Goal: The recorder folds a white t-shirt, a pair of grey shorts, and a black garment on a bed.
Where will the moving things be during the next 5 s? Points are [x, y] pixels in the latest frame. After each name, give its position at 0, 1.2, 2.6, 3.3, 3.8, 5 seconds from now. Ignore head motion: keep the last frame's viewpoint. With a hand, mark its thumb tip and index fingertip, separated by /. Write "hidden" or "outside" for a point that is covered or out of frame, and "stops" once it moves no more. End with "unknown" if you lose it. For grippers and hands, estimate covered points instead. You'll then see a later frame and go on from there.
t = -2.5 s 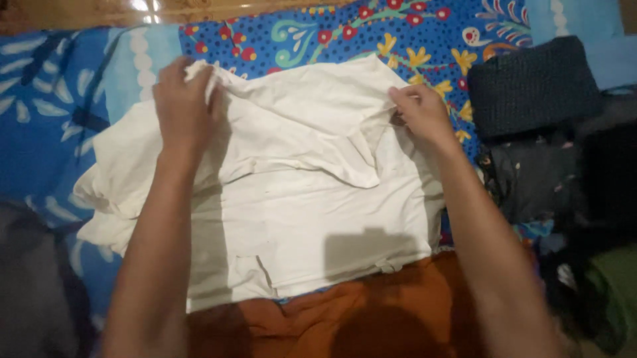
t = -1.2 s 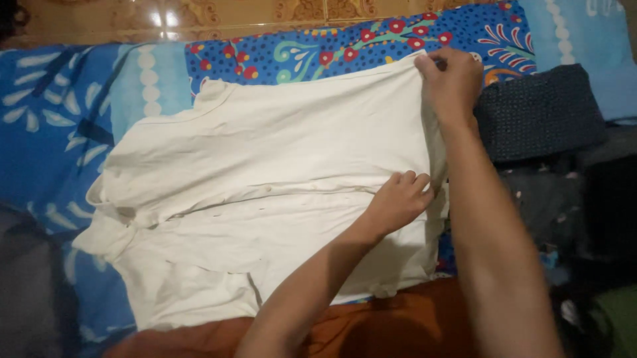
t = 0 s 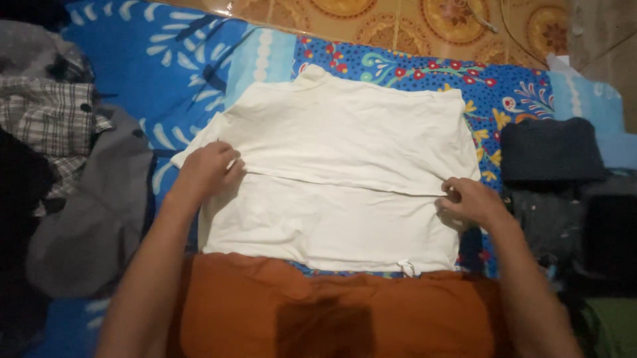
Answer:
white button-up shirt: [333, 179] [324, 143] [326, 141] [326, 146] [327, 142] [331, 145]
left hand: [241, 168]/[237, 163] [285, 44]/[277, 47] [277, 7]/outside [270, 25]/[264, 17] [273, 14]/outside [258, 85]/[260, 70]
right hand: [441, 202]/[446, 191] [322, 33]/[320, 23] [338, 21]/[337, 16] [340, 51]/[337, 47] [325, 60]/[324, 28] [330, 85]/[325, 77]

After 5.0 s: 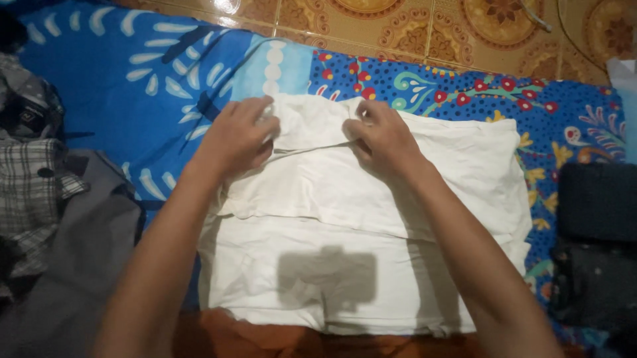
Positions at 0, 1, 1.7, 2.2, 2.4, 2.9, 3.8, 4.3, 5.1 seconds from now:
white button-up shirt: [358, 217] [374, 239] [367, 259] [369, 252] [369, 253] [377, 252] [382, 236] [376, 212] [366, 256]
left hand: [268, 144]/[270, 130] [305, 301]/[293, 286] [262, 335]/[261, 324] [237, 308]/[232, 305] [221, 313]/[218, 310] [193, 307]/[200, 293] [256, 272]/[245, 265] [277, 135]/[284, 109] [243, 238]/[249, 231]
right hand: [355, 139]/[350, 132] [336, 342]/[327, 326] [452, 352]/[446, 340] [471, 340]/[469, 328] [475, 346]/[472, 335] [493, 297]/[494, 289] [472, 287]/[477, 275] [494, 157]/[502, 137] [499, 268]/[498, 256]

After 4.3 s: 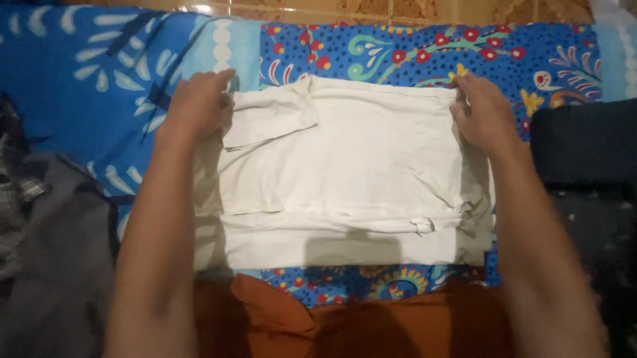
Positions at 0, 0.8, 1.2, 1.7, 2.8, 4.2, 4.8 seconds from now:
white button-up shirt: [336, 174] [326, 217] [328, 222] [325, 219] [324, 278] [320, 252] [312, 240]
left hand: [227, 102]/[231, 76] [201, 208]/[207, 200] [256, 163]/[244, 144] [249, 182]/[238, 163] [243, 313]/[250, 283] [282, 235]/[280, 208] [211, 216]/[181, 195]
right hand: [454, 108]/[459, 85] [463, 219]/[461, 208] [456, 183]/[459, 165] [459, 176]/[471, 169] [435, 287]/[450, 265] [405, 239]/[407, 233] [425, 230]/[451, 206]

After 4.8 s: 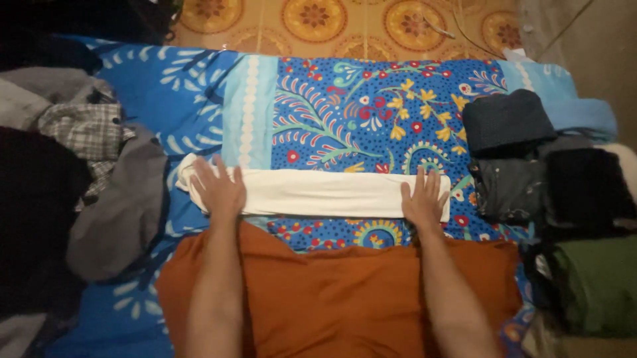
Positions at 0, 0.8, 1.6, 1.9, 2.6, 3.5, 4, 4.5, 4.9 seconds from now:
white button-up shirt: [317, 193] [326, 190] [340, 191] [348, 192] [329, 197] [357, 196] [364, 201] [359, 201] [354, 204]
left hand: [241, 170]/[222, 157] [208, 168]/[209, 175] [290, 211]/[282, 173] [272, 204]/[279, 187] [252, 184]/[231, 180] [321, 198]/[325, 190] [314, 196]/[304, 173] [298, 195]/[286, 184] [314, 196]/[296, 184]
right hand: [404, 185]/[423, 168] [247, 178]/[245, 163] [286, 170]/[286, 150] [290, 172]/[293, 156] [266, 176]/[266, 159] [332, 173]/[342, 158] [317, 186]/[324, 164] [324, 195]/[331, 169] [319, 221]/[346, 192]

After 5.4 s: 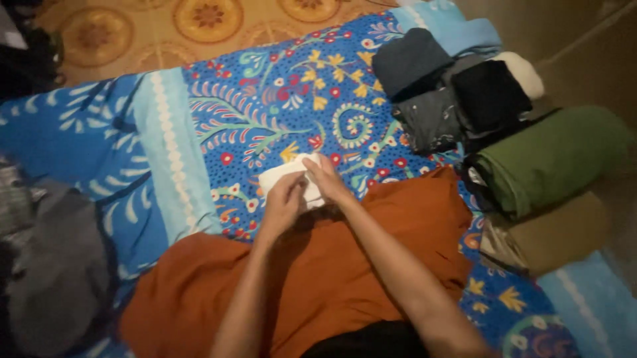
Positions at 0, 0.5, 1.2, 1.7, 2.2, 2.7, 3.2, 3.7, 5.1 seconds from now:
white button-up shirt: [296, 182] [304, 182] [304, 186] [288, 217] [264, 187] [264, 184] [351, 147] [441, 115] [432, 120]
left hand: [296, 186]/[299, 174] [289, 172]/[279, 160] [293, 173]/[272, 171] [274, 190]/[284, 193] [239, 186]/[240, 175] [241, 179]/[243, 170] [333, 150]/[331, 145] [434, 110]/[427, 107] [368, 144]/[360, 113]
right hand: [307, 161]/[301, 163] [307, 161]/[324, 151] [308, 164]/[321, 156] [285, 184]/[284, 179] [288, 157]/[282, 158] [263, 171]/[266, 160] [361, 134]/[368, 112] [464, 104]/[475, 81] [390, 129]/[397, 94]

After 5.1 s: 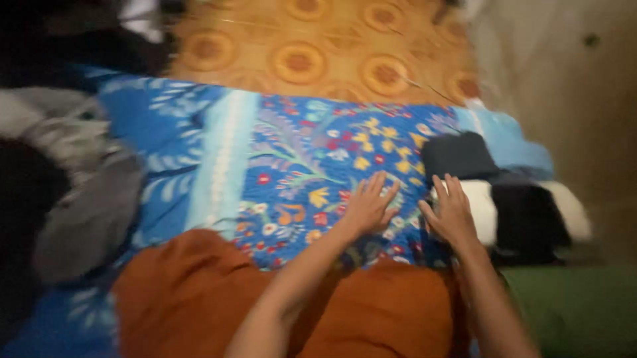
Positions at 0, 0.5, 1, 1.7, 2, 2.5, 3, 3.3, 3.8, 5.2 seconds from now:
grey shorts with light green trim: [92, 221] [92, 221] [92, 221] [118, 209] [176, 185] [318, 191] [329, 206] [326, 207] [279, 214] [246, 208]
left hand: [396, 210]/[398, 181] [210, 213]/[192, 185] [81, 251]/[39, 233] [129, 240]/[129, 231] [193, 223]/[195, 205] [327, 251]/[336, 235] [294, 241]/[302, 228] [282, 240]/[283, 222] [232, 215]/[239, 198] [181, 192]/[199, 192]
right hand: [421, 204]/[435, 176] [246, 201]/[248, 170] [134, 229]/[124, 204] [149, 218]/[148, 212] [221, 198]/[219, 191] [358, 212]/[362, 206] [318, 216]/[328, 202] [309, 228]/[318, 209] [287, 217]/[287, 209] [330, 215]/[334, 214]

